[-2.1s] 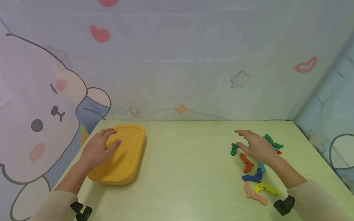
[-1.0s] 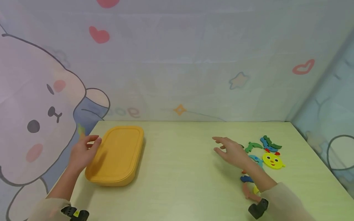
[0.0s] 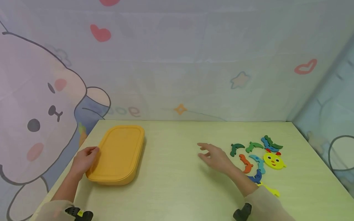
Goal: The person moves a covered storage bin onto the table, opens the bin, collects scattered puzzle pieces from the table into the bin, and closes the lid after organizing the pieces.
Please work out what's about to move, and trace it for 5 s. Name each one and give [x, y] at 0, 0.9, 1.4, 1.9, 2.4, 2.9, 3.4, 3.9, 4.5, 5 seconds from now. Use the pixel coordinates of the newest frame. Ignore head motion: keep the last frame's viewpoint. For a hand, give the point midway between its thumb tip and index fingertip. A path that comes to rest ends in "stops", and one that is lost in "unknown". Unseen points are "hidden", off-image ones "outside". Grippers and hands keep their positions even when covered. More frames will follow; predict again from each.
yellow plastic storage bin: [119, 159] [123, 159] [129, 161] [134, 162] [140, 162] [144, 161] [147, 161] [154, 161] [163, 160] [172, 159]
yellow plastic bin lid: [117, 153] [121, 154] [128, 155] [133, 156] [140, 156] [143, 156] [146, 157] [153, 156] [163, 155] [172, 154]
left hand: [101, 146] [105, 148] [111, 149] [117, 151] [122, 151] [127, 151] [129, 151] [136, 151] [145, 150] [155, 148]
right hand: [195, 147] [184, 150] [179, 150] [171, 151] [163, 152] [163, 154] [166, 153] [172, 153] [181, 153] [190, 152]

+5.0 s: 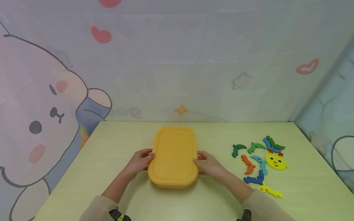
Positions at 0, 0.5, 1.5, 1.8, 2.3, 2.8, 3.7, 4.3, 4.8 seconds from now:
yellow plastic storage bin: [174, 160] [183, 159] [194, 159] stops
yellow plastic bin lid: [174, 155] [183, 155] [194, 155] stops
left hand: [156, 150] [164, 149] [174, 149] [174, 149] [173, 146] [174, 144] [182, 163] [183, 171] [182, 172]
right hand: [192, 153] [200, 152] [210, 152] [210, 152] [211, 150] [210, 150] [204, 165] [202, 173] [202, 174]

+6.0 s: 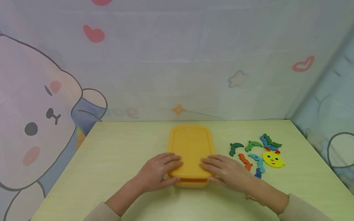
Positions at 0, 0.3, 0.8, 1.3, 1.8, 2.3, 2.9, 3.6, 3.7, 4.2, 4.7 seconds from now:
left hand: [180, 167] [180, 165] [174, 156] [167, 146] [166, 144] [168, 144] stops
right hand: [200, 168] [200, 167] [200, 165] [201, 165] [201, 165] [200, 165] [200, 166] [201, 166] [202, 165] [206, 152] [212, 141]

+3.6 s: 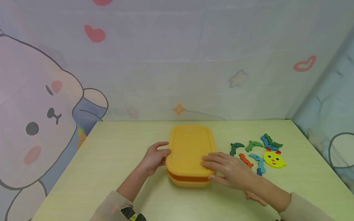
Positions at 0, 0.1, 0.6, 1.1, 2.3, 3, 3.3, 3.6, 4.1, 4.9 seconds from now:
yellow plastic bin lid: [192, 150] [192, 150] [192, 150] [192, 150] [192, 150] [192, 150] [192, 149] [188, 148] [181, 148] [168, 146]
left hand: [169, 144] [169, 144] [169, 144] [169, 143] [169, 143] [170, 144] [169, 144] [166, 143] [159, 144] [146, 143]
right hand: [201, 166] [202, 165] [206, 152] [212, 141] [210, 141] [210, 141] [209, 140] [207, 139] [200, 139] [187, 138]

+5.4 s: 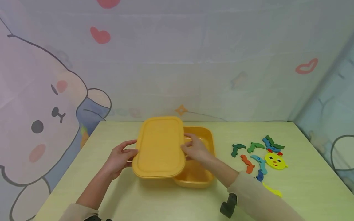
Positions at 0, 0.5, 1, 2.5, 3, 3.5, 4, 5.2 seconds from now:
yellow plastic bin lid: [160, 147] [151, 147] [141, 150] [127, 161] [125, 165] [127, 168] [128, 169] [128, 171]
left hand: [140, 144] [131, 144] [122, 147] [109, 158] [108, 162] [110, 164] stops
right hand: [181, 138] [172, 139] [164, 142] [151, 153] [150, 159] [152, 162] [152, 163] [147, 164]

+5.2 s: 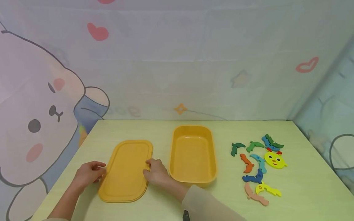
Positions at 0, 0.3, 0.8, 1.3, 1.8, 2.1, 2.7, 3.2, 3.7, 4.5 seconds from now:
left hand: [109, 165] [111, 160] [121, 155] [130, 154] [140, 152] [146, 151] [158, 149] [168, 149] [171, 150] [171, 150]
right hand: [147, 163] [144, 163] [142, 161] [147, 162] [156, 163] [163, 163] [177, 161] [189, 162] [205, 162] [223, 164]

